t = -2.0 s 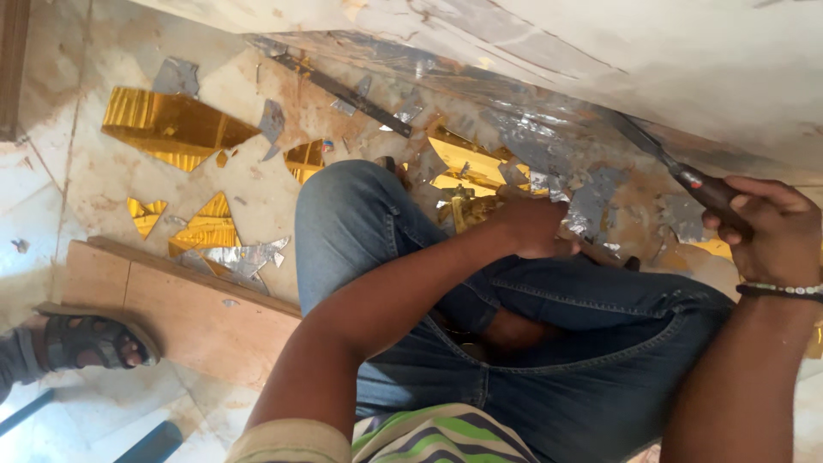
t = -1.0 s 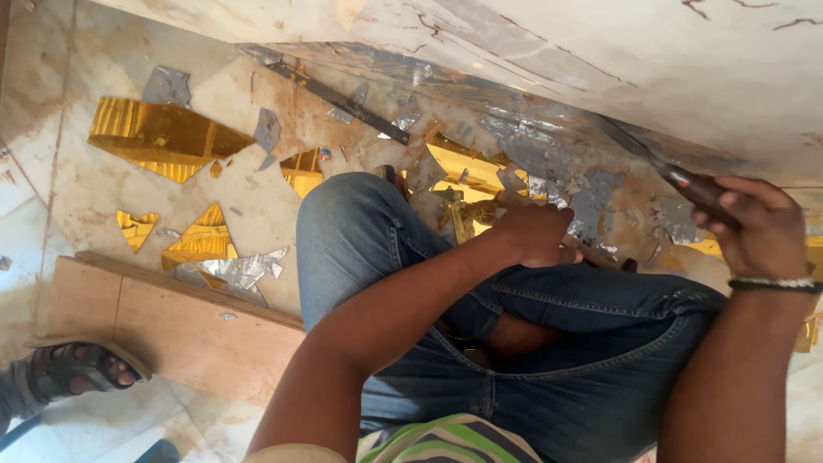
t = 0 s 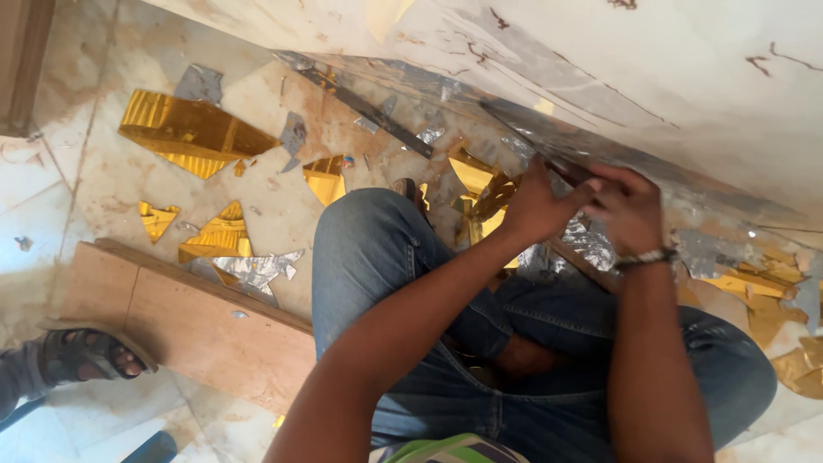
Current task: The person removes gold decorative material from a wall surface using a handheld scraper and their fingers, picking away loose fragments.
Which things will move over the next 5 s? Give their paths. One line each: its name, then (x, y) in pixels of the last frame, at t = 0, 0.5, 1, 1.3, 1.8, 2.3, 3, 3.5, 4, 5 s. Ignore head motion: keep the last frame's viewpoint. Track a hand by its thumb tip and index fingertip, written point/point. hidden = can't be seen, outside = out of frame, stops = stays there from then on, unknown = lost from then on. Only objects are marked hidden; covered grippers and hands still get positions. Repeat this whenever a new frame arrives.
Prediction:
scraper with dark wooden handle: (550, 161) (636, 188) (641, 186) (614, 179) (626, 180) (625, 178) (536, 154) (649, 199) (634, 193) (625, 175)
left hand: (597, 188)/(556, 160) (611, 174)/(602, 165) (641, 180)/(643, 179) (614, 168)/(620, 173) (624, 172)/(627, 179) (620, 169)/(620, 182) (559, 172)/(556, 164) (633, 185)/(633, 193) (625, 179)/(623, 193) (616, 156)/(614, 170)
right hand: (602, 183)/(600, 171) (686, 209)/(682, 199) (690, 210)/(685, 201) (668, 199)/(664, 188) (683, 206)/(678, 197) (684, 201)/(679, 193) (591, 176)/(589, 167) (703, 215)/(695, 209) (687, 212)/(681, 206) (681, 190)/(673, 186)

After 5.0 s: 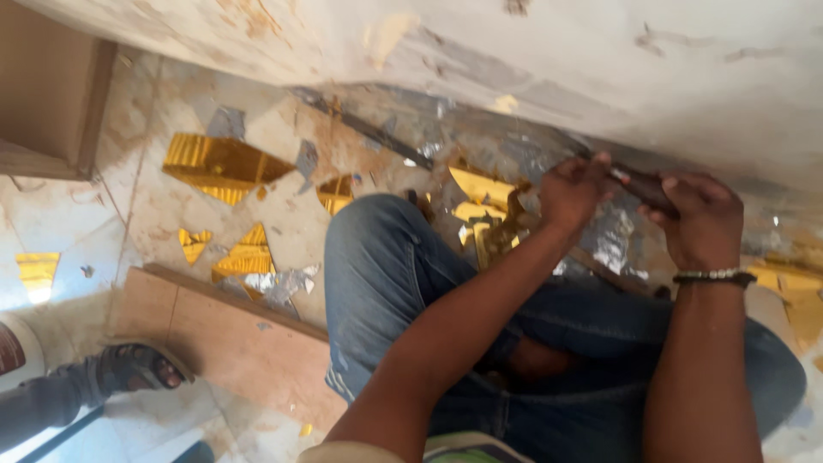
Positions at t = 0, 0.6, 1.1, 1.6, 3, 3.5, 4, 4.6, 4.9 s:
scraper with dark wooden handle: (615, 172) (549, 161) (686, 203) (592, 180) (573, 169) (502, 133) (584, 173) (602, 188) (626, 202)
left hand: (604, 155)/(606, 170) (556, 167)/(543, 153) (676, 190)/(677, 203) (590, 186)/(586, 176) (572, 163)/(575, 179) (492, 130)/(505, 141) (587, 173)/(578, 169) (598, 184)/(602, 187) (613, 188)/(618, 192)
right hand: (671, 182)/(664, 179) (588, 175)/(595, 163) (743, 219)/(721, 220) (643, 193)/(642, 189) (632, 186)/(629, 183) (548, 139)/(551, 132) (638, 184)/(638, 182) (667, 202)/(666, 205) (691, 218)/(690, 217)

